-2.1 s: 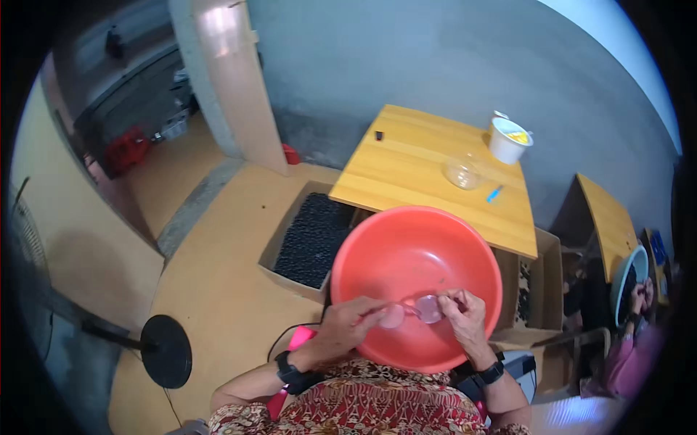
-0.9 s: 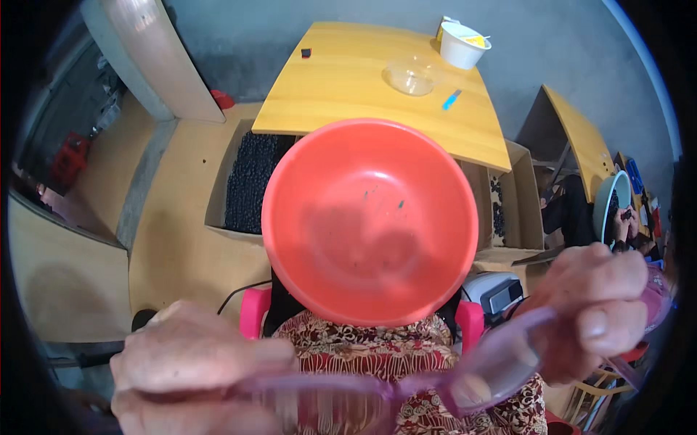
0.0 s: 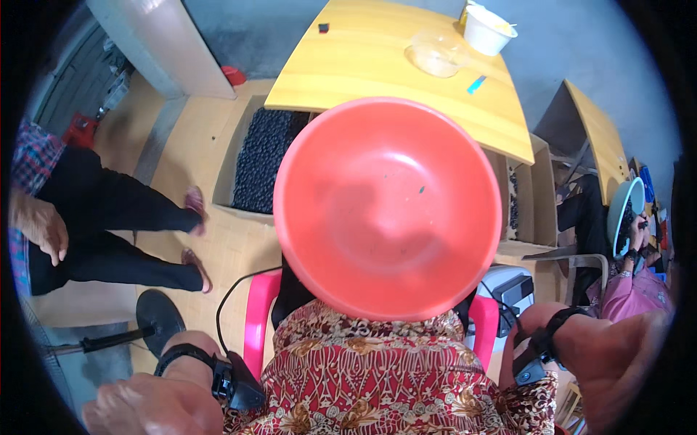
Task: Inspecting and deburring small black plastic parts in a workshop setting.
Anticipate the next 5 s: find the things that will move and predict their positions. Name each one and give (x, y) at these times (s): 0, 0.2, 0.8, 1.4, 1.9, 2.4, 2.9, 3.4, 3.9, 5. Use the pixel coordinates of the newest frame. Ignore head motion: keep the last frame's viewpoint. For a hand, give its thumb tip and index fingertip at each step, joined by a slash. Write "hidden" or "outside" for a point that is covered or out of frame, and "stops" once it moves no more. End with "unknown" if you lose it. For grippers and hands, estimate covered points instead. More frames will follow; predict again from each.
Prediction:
red plastic basin: (388, 209) (388, 209) (388, 209) (420, 161) (395, 182) (266, 108) (211, 150) (251, 168) (255, 164) (254, 162)
blue-handled knife: (476, 85) (476, 85) (476, 85) (481, 83) (480, 105) stops
left hand: outside (305, 411)/(282, 372) (283, 223)/(250, 182) (300, 229)/(289, 201) (303, 252)/(301, 226) (220, 206)/(222, 198) (204, 197)/(214, 197) (244, 204)/(252, 203) (249, 202)/(255, 203) (376, 210)/(378, 188)

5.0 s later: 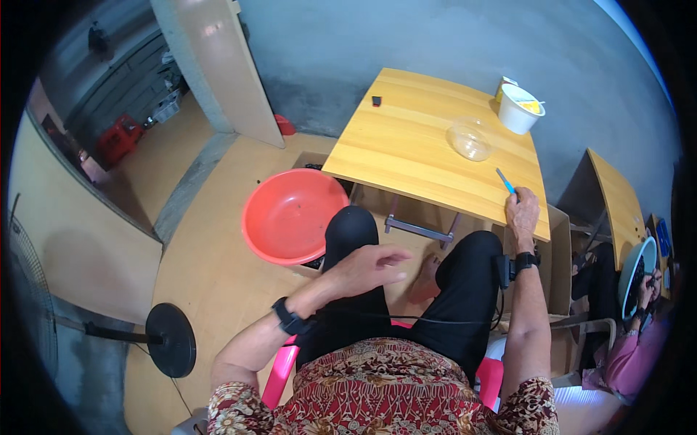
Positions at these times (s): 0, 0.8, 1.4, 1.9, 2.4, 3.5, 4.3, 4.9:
left hand: (402, 277)/(406, 257) (390, 249)/(392, 243) (359, 266)/(343, 244) (359, 283)/(345, 271) (371, 289)/(356, 277) (368, 287)/(353, 253) (355, 287)/(349, 278) (358, 277)/(343, 274)

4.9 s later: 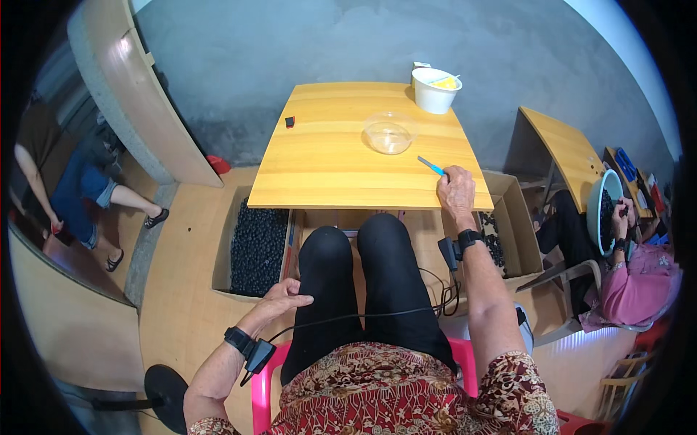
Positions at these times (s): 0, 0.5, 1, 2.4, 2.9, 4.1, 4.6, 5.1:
left hand: (311, 296)/(297, 296) (294, 294)/(290, 293) (301, 292)/(297, 284) (289, 241)/(292, 240) (306, 287)/(304, 287) (304, 293)/(297, 298) (294, 311)/(299, 308) (303, 302)/(299, 298)

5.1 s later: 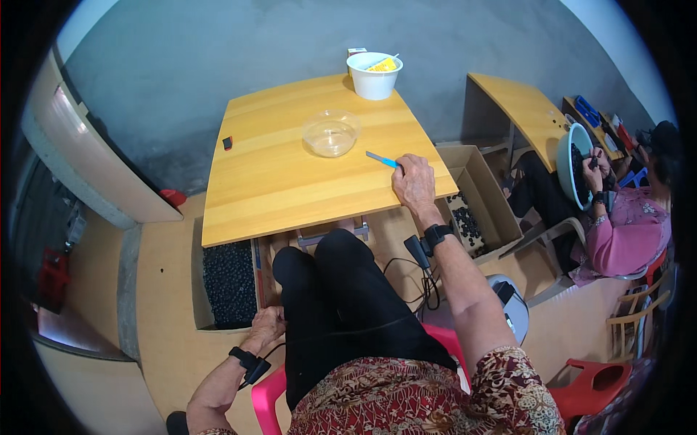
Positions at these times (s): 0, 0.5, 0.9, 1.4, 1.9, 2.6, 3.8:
left hand: (286, 323)/(281, 320) (287, 333)/(283, 335) (289, 336)/(294, 332) (292, 327)/(296, 328) (286, 347)/(290, 343) (289, 320)/(291, 320) (214, 178)/(216, 172)
right hand: (399, 168)/(399, 164) (399, 166)/(399, 162) (401, 169)/(401, 163) (402, 168)/(402, 163) (402, 168)/(401, 163) (401, 169)/(401, 163) (278, 316)/(263, 271)

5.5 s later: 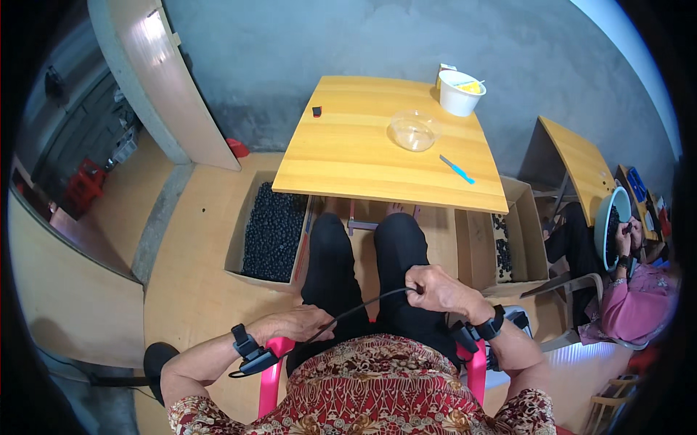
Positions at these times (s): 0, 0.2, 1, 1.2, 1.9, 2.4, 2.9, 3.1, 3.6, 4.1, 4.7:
black cable: (372, 300) (372, 306) (376, 322) (359, 344) (359, 344) (359, 344) (359, 344) (359, 344) (359, 344) (359, 344) (391, 294)
left hand: (334, 338)/(324, 336) (330, 338)/(321, 335) (326, 298)/(327, 301) (329, 284)/(330, 287) (303, 288)/(304, 294) (275, 286)/(279, 289) (295, 158)/(303, 156) (323, 101)/(327, 100) (406, 93)/(401, 94) (419, 125)/(419, 133) (328, 318)/(326, 305)
right hand: (412, 293)/(417, 289) (414, 296)/(423, 293) (425, 290)/(428, 292) (467, 225)/(461, 233) (427, 208)/(414, 210) (398, 229)/(389, 231) (429, 244)/(417, 227) (385, 264)/(374, 228) (343, 252)/(343, 232) (351, 272)/(353, 246) (443, 293)/(440, 277)

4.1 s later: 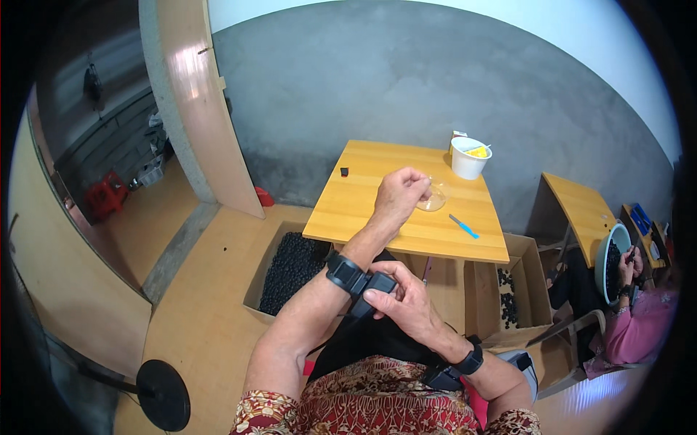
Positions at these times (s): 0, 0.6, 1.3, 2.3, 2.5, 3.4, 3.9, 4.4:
black cable: (327, 341) (401, 321) (400, 322) (434, 303) (420, 306) (453, 272) (404, 287) (440, 315)
left hand: (429, 185)/(428, 191) (343, 344)/(341, 334) (279, 302)/(276, 300) (287, 298)/(283, 300) (265, 291)/(261, 295) (337, 278)/(337, 277) (185, 265)/(189, 271) (271, 306)/(273, 297)
right hand: (370, 293)/(372, 278) (446, 326)/(444, 314) (474, 332)/(469, 328) (485, 313)/(485, 311) (480, 324)/(481, 320) (460, 379)/(467, 369) stops

